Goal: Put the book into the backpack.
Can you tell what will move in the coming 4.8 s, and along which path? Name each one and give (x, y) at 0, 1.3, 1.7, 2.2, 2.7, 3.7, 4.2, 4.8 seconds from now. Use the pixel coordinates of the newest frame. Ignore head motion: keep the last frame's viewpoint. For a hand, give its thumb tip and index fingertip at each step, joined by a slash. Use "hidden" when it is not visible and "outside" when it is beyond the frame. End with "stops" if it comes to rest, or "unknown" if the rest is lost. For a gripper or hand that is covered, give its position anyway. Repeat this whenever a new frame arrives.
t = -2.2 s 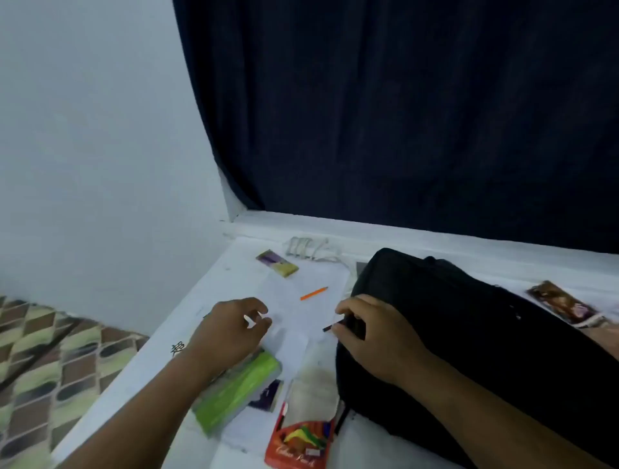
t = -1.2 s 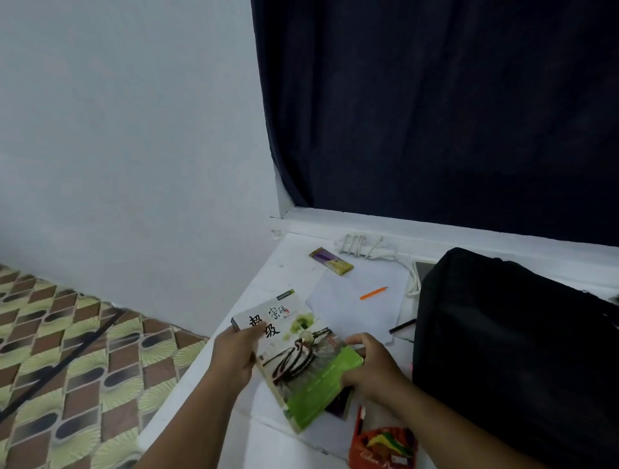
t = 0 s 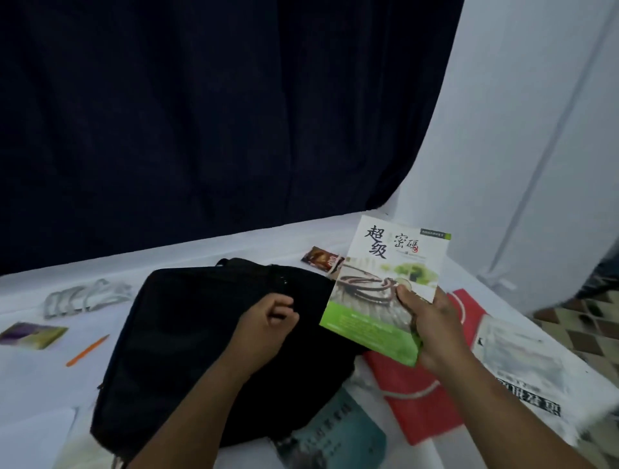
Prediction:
green and white book: (387, 288) (355, 281) (341, 293) (313, 307) (247, 327) (237, 346) (228, 339) hidden
black backpack: (218, 353) (236, 349) (218, 355) (221, 352) (263, 373) (251, 377) (244, 371) (220, 374)
left hand: (295, 319)/(294, 307) (232, 342)/(193, 317) (286, 361)/(218, 338) (209, 329)/(198, 307) (186, 340)/(184, 309) (199, 351)/(195, 322) (197, 350)/(192, 322) (277, 400)/(249, 337)
right hand: (395, 290)/(401, 279) (355, 276)/(357, 264) (342, 286)/(341, 275) (308, 293)/(304, 284) (247, 277)/(246, 285) (249, 378)/(243, 337) (224, 376)/(234, 349) (349, 369)/(345, 357)

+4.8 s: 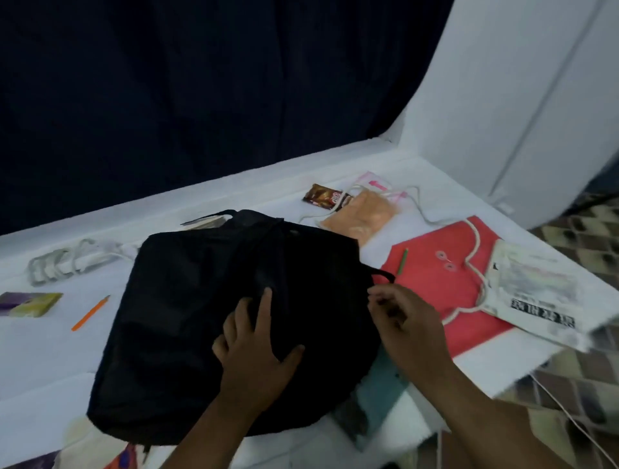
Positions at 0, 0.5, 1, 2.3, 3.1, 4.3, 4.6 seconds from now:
teal book: (369, 398) (369, 398) (369, 399) (476, 290) (276, 289) (248, 292) (248, 289)
black backpack: (237, 324) (225, 322) (227, 319) (224, 315) (243, 323) (257, 338) (260, 340)
left hand: (302, 344)/(263, 285) (304, 350)/(269, 298) (303, 352)/(270, 299) (269, 331)/(262, 279) (181, 319)/(174, 265) (211, 314)/(200, 299) (220, 296)/(202, 301)
right hand: (374, 306)/(368, 296) (375, 378)/(405, 355) (375, 382)/(400, 368) (516, 283)/(519, 281) (286, 263)/(277, 258) (245, 319)/(246, 268) (257, 295)/(257, 279)

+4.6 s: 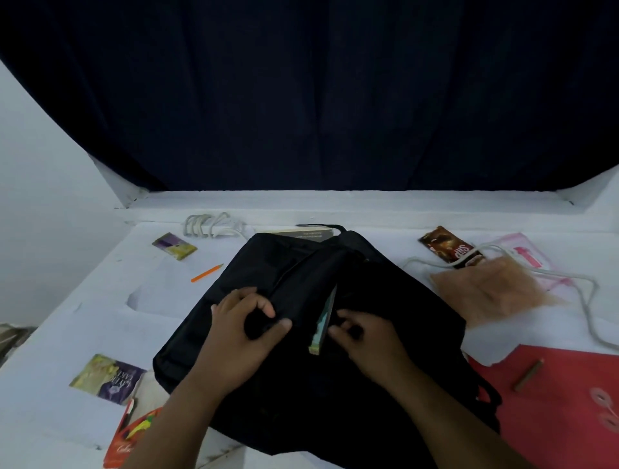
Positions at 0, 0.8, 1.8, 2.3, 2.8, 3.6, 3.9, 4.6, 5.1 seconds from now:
teal book: (323, 321) hidden hidden hidden hidden hidden (348, 319) hidden hidden
gray book: (306, 234) (295, 234) (322, 180) (429, 219) (480, 296) (429, 358) (428, 393) (329, 328) (328, 321)
black backpack: (324, 358) (313, 339) (313, 339) (313, 339) (301, 350) (286, 363) (285, 360) (327, 366) (328, 362)
left hand: (292, 322)/(276, 317) (266, 223)/(261, 233) (293, 273)/(275, 242) (313, 279)/(312, 279) (286, 323)/(291, 304) (327, 344)/(302, 316) (297, 313)/(293, 287) (287, 297)/(290, 270) (294, 306)/(296, 285)
right hand: (330, 329)/(337, 310) (325, 232)/(329, 232) (355, 177)/(353, 162) (509, 200)/(506, 188) (565, 279)/(555, 271) (467, 326)/(464, 316) (462, 347)/(452, 335) (352, 347)/(356, 310) (326, 330)/(349, 296)

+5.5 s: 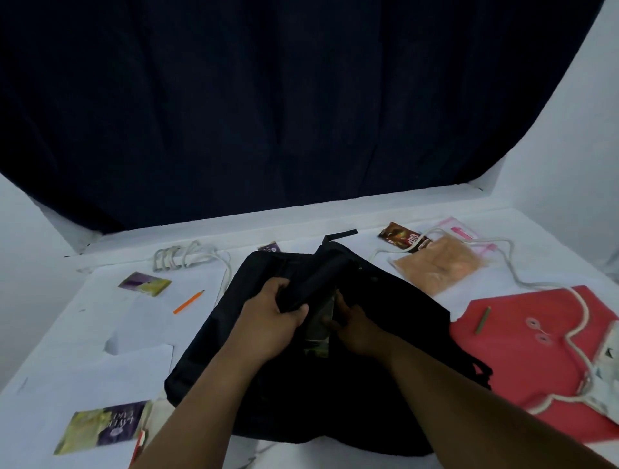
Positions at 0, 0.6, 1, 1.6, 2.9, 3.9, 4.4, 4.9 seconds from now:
white book with black title: (605, 372) (605, 372) (605, 372) outside (582, 363) (561, 322) (412, 340) (337, 317)
black backpack: (319, 358) (311, 347) (311, 347) (311, 347) (311, 347) (311, 347) (314, 357) (332, 361)
left hand: (306, 303)/(295, 282) (479, 367)/(474, 332) (504, 397)/(484, 375) (503, 398)/(479, 374) (493, 338)/(482, 319) (391, 373)/(345, 305) (288, 312)/(288, 270) (289, 316)/(284, 271)
right hand: (323, 317)/(334, 286) (544, 378)/(528, 360) outside outside outside/(595, 331) (537, 336)/(531, 307) (428, 338)/(420, 316) (347, 339)/(344, 315)

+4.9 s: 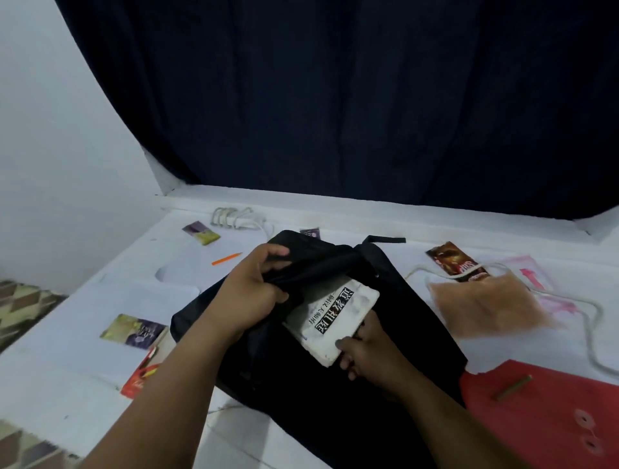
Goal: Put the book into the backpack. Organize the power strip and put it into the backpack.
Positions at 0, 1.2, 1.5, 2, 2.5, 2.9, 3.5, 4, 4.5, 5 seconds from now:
black backpack: (324, 358) (333, 364) (304, 341) stops
white power strip with cord: (237, 219) (237, 219) (237, 219) (237, 219) (237, 219) (237, 219) (227, 201) (219, 106) (338, 169) (400, 295)
left hand: (280, 298)/(290, 255) (304, 329)/(305, 289) (315, 322)/(314, 301) (174, 249)/(181, 246) (191, 236)/(193, 225) (222, 230)/(221, 201) (218, 223)/(218, 189) (212, 137)/(204, 111) (322, 192)/(328, 150) (397, 330)/(394, 289)
right hand: (336, 343)/(343, 318) (337, 318)/(337, 319) (368, 285)/(365, 278) (238, 230)/(231, 226) (230, 229)/(228, 222) (246, 231)/(252, 219) (242, 201)/(234, 195) (246, 78)/(232, 71) (380, 122)/(372, 110) (458, 261)/(441, 256)

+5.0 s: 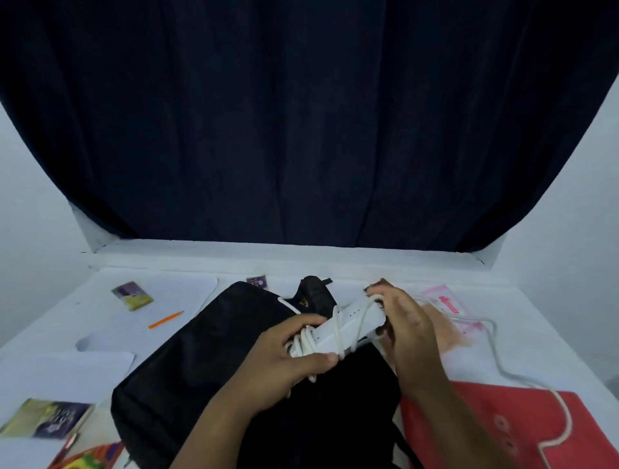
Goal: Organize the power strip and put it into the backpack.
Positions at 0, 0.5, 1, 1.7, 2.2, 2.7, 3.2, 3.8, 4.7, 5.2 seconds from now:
white power strip with cord: (339, 331) (306, 319) (255, 317) (282, 354) (223, 312) (202, 298) (194, 307) (213, 324) (251, 340) (198, 299)
left hand: (337, 363)/(332, 326) (298, 341)/(297, 296) (237, 341)/(243, 325) (237, 368)/(264, 351) (205, 326)/(219, 305) (180, 316)/(191, 313) (195, 319)/(190, 314) (227, 344)/(207, 320) (198, 362)/(229, 313) (161, 317)/(187, 301)
right hand: (380, 295)/(367, 292) (299, 331)/(334, 280) (264, 298)/(291, 279) (305, 301)/(310, 295) (244, 338)/(233, 325) (247, 331)/(241, 330) (238, 331)/(225, 327) (216, 317)/(203, 306) (269, 318)/(266, 324) (273, 335)/(272, 344)

